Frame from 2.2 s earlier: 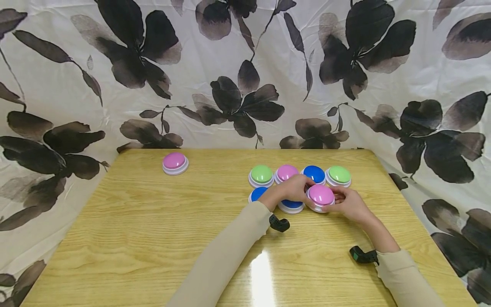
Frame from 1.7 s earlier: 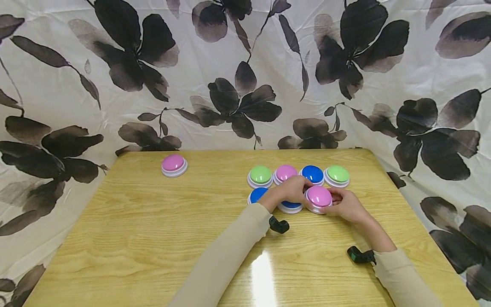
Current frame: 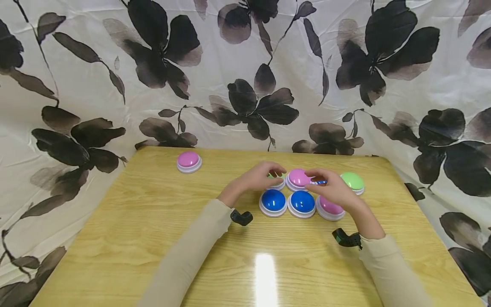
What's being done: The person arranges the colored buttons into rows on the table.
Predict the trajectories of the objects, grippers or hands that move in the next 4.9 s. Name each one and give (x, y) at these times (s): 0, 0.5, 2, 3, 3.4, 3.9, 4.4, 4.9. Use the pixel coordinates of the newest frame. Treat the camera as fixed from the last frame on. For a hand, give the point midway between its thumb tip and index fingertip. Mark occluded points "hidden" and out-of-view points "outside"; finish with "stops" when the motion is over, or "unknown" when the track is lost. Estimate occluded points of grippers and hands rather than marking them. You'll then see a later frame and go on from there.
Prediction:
pink button with white base: (189, 161) (189, 161) (189, 161) (189, 161) (190, 164) (192, 173) (197, 180) (201, 183)
left hand: (277, 176) (244, 177) (174, 171) (181, 162) (182, 164) (183, 173) (188, 180) (191, 183)
right hand: (296, 179) (267, 178) (224, 178) (211, 177) (206, 176) (201, 177) (199, 179) (198, 182)

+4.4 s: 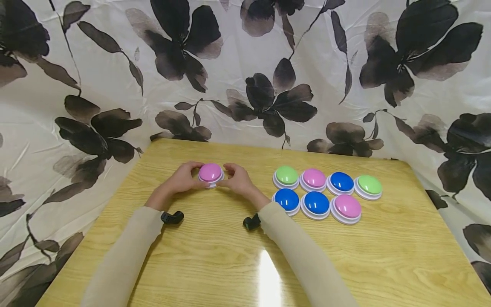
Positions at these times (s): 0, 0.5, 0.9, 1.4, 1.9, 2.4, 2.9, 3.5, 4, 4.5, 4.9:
pink button with white base: (211, 175) (215, 179) (214, 178) (226, 174) (257, 172) (292, 178) (319, 184) (344, 190) (361, 192) (374, 195) (383, 198)
left hand: (201, 174) (205, 178) (205, 177) (216, 173) (245, 172) (280, 177) (304, 182) (328, 186) (346, 188) (359, 191) (367, 194)
right hand: (213, 174) (211, 177) (212, 178) (222, 174) (250, 172) (286, 178) (312, 183) (338, 189) (355, 191) (369, 193) (377, 196)

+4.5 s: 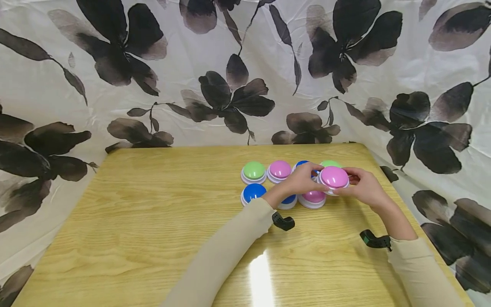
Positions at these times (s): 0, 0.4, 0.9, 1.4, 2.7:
pink button with white base: (333, 180) (341, 182) (342, 185) (340, 188) (340, 193)
left hand: (319, 178) (327, 180) (328, 184) (328, 187) (327, 191)
right hand: (328, 179) (335, 181) (336, 185) (334, 188) (333, 192)

